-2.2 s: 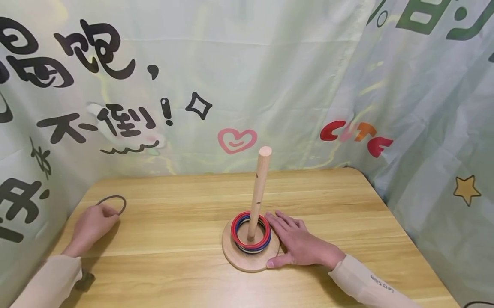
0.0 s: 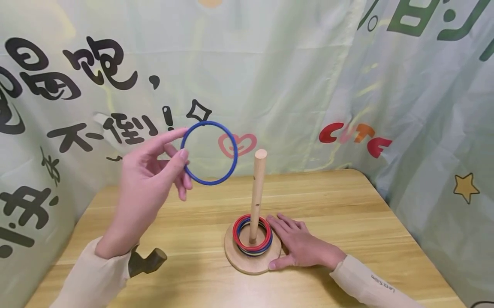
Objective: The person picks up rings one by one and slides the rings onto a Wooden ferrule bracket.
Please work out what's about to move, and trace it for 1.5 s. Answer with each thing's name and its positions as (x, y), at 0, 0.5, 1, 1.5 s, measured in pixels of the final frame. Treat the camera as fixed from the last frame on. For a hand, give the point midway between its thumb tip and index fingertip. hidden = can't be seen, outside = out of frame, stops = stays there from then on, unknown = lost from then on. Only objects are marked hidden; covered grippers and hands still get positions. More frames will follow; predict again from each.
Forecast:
blue plastic ring: (209, 153) (249, 161) (256, 193) (254, 223)
left hand: (191, 142) (235, 147) (250, 181) (249, 212)

